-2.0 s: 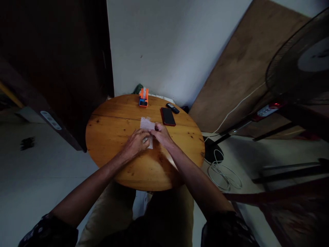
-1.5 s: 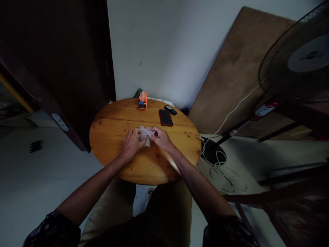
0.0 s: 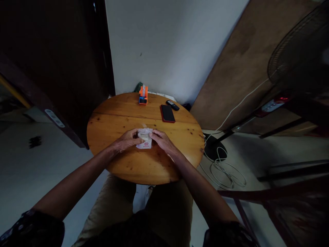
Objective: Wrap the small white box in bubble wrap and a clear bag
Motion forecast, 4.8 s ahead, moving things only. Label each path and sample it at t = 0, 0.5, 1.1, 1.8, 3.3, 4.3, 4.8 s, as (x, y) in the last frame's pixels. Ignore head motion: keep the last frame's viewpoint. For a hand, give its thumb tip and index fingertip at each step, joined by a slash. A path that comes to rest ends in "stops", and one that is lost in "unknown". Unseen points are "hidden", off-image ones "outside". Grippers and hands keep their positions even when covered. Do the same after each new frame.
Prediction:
small white box with red logo: (145, 142) (146, 141) (146, 139) (145, 137) (143, 136) stops
left hand: (145, 142)/(146, 132) (146, 136)/(146, 131) (145, 135)/(145, 127) (145, 132)/(143, 124) (144, 130)/(143, 130) stops
right hand: (148, 134)/(148, 138) (147, 135)/(147, 135) (144, 125)/(145, 129) (147, 127)/(144, 129) (148, 136)/(142, 137) stops

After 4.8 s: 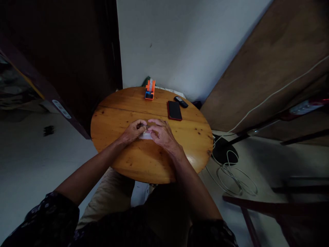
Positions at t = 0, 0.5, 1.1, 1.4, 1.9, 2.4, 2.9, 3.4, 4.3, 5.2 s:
translucent bubble wrap sheet: (146, 133) (147, 133) (148, 133) (148, 133) (149, 132) (151, 129) (151, 131) (153, 127) (149, 123) (147, 129)
left hand: (147, 128)/(146, 126) (139, 122)/(139, 117) (142, 127)/(142, 126) (143, 128)/(144, 128) (149, 132)/(143, 119) (151, 139)/(146, 116) (146, 132)/(149, 123) (139, 126)/(143, 117) (131, 123)/(131, 125) (145, 156)/(146, 157)
right hand: (151, 132)/(146, 132) (165, 120)/(163, 121) (155, 128)/(153, 125) (151, 131)/(149, 126) (151, 123)/(149, 124) (155, 109)/(154, 110) (165, 107)/(163, 107) (162, 120)/(162, 123) (166, 123)/(166, 119) (166, 125)/(167, 119)

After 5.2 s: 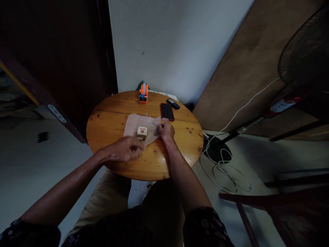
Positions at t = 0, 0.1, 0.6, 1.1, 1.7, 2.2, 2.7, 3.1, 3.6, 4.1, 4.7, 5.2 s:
small white box with red logo: (142, 132) (142, 132) (142, 132) (142, 132) (142, 132) (143, 131) (173, 132) (175, 133) (175, 133) (175, 133) (175, 133) (146, 127)
left hand: (139, 154)/(140, 155) (138, 167)/(141, 166) (142, 144)/(141, 124) (143, 147)/(141, 125) (142, 149)/(141, 125) (147, 141)/(141, 123) (149, 150)/(145, 129) (149, 150)/(146, 131) (146, 151)/(144, 131) (153, 146)/(155, 129) (155, 150)/(156, 136) (155, 150)/(157, 136)
right hand: (160, 125)/(161, 120) (159, 125)/(161, 120) (158, 123)/(158, 118) (159, 122)/(159, 115) (154, 137)/(150, 128) (147, 136)/(147, 124) (172, 136)/(175, 129) (149, 137)/(145, 131) (154, 133)/(153, 130) (154, 136)/(153, 130) (173, 137)/(174, 129) (146, 123)/(146, 123)

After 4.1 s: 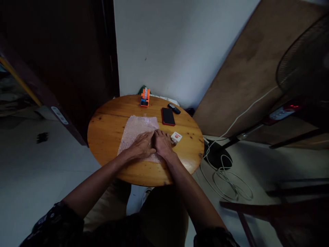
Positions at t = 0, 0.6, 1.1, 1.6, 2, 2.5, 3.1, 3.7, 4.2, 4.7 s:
translucent bubble wrap sheet: (141, 138) (141, 138) (140, 138) (139, 136) (140, 137) (140, 137) (142, 137) (146, 130) stops
small white box with red logo: (176, 139) (176, 138) (147, 131) (150, 132) (146, 136) stops
left hand: (154, 151)/(156, 133) (155, 155)/(157, 141) (155, 155)/(158, 141) (141, 145)/(145, 135) (142, 153)/(142, 130) (142, 153)/(141, 130) (131, 160)/(138, 155) (139, 132)/(140, 133) (143, 134)/(140, 132) (144, 136)/(140, 135)
right hand: (155, 140)/(154, 134) (174, 142)/(175, 134) (147, 127)/(147, 127) (150, 131)/(150, 126) (144, 143)/(144, 128) (145, 142)/(143, 132) (145, 141)/(144, 128) (157, 128)/(152, 127) (150, 134)/(152, 135) (149, 135)/(151, 137)

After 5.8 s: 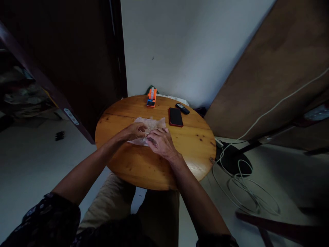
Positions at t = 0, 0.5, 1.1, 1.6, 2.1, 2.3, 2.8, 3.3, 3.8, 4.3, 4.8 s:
translucent bubble wrap sheet: (147, 130) (146, 131) (149, 129) (151, 129) (156, 134) (155, 133) (151, 130) (148, 128) (148, 126) (150, 132) (150, 131)
left hand: (146, 136)/(147, 131) (130, 137)/(130, 133) (138, 135)/(136, 135) (148, 138)/(148, 141) (148, 140)/(151, 140) (148, 140)/(152, 140) (151, 140)/(155, 139) (152, 141)/(154, 130) (151, 137)/(151, 128) (149, 139)/(152, 130) (149, 139)/(154, 135)
right hand: (146, 141)/(147, 140) (147, 141)/(143, 139) (146, 141)/(143, 136) (152, 142)/(146, 124) (166, 141)/(171, 135) (161, 139)/(167, 133) (154, 132)/(159, 126) (153, 136)/(153, 131) (150, 143)/(144, 131) (157, 133)/(154, 122) (161, 128)/(162, 124)

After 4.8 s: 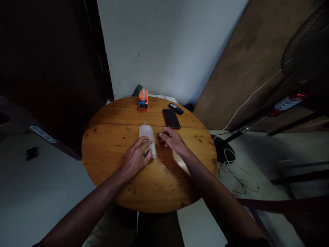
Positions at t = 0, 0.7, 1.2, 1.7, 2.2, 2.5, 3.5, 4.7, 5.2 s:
translucent bubble wrap sheet: (148, 139) (147, 136) (148, 145) (148, 157) (148, 151) (147, 143) (148, 143) (146, 143) (145, 142)
small white box with red logo: hidden hidden hidden hidden hidden (147, 150) (148, 148) (145, 141) (145, 141)
left hand: (148, 149)/(153, 143) (147, 149)/(153, 144) (146, 148)/(141, 135) (143, 161)/(150, 146) (149, 154)/(150, 149) (149, 145)/(148, 139) (150, 148)/(149, 133) (144, 138)/(144, 136) (142, 138)/(143, 136)
right hand: (158, 134)/(158, 129) (147, 128)/(149, 128) (153, 145)/(150, 144) (153, 160)/(146, 154) (151, 154)/(149, 149) (149, 138)/(148, 138) (150, 131)/(147, 131) (146, 139)/(142, 138) (148, 143)/(145, 142)

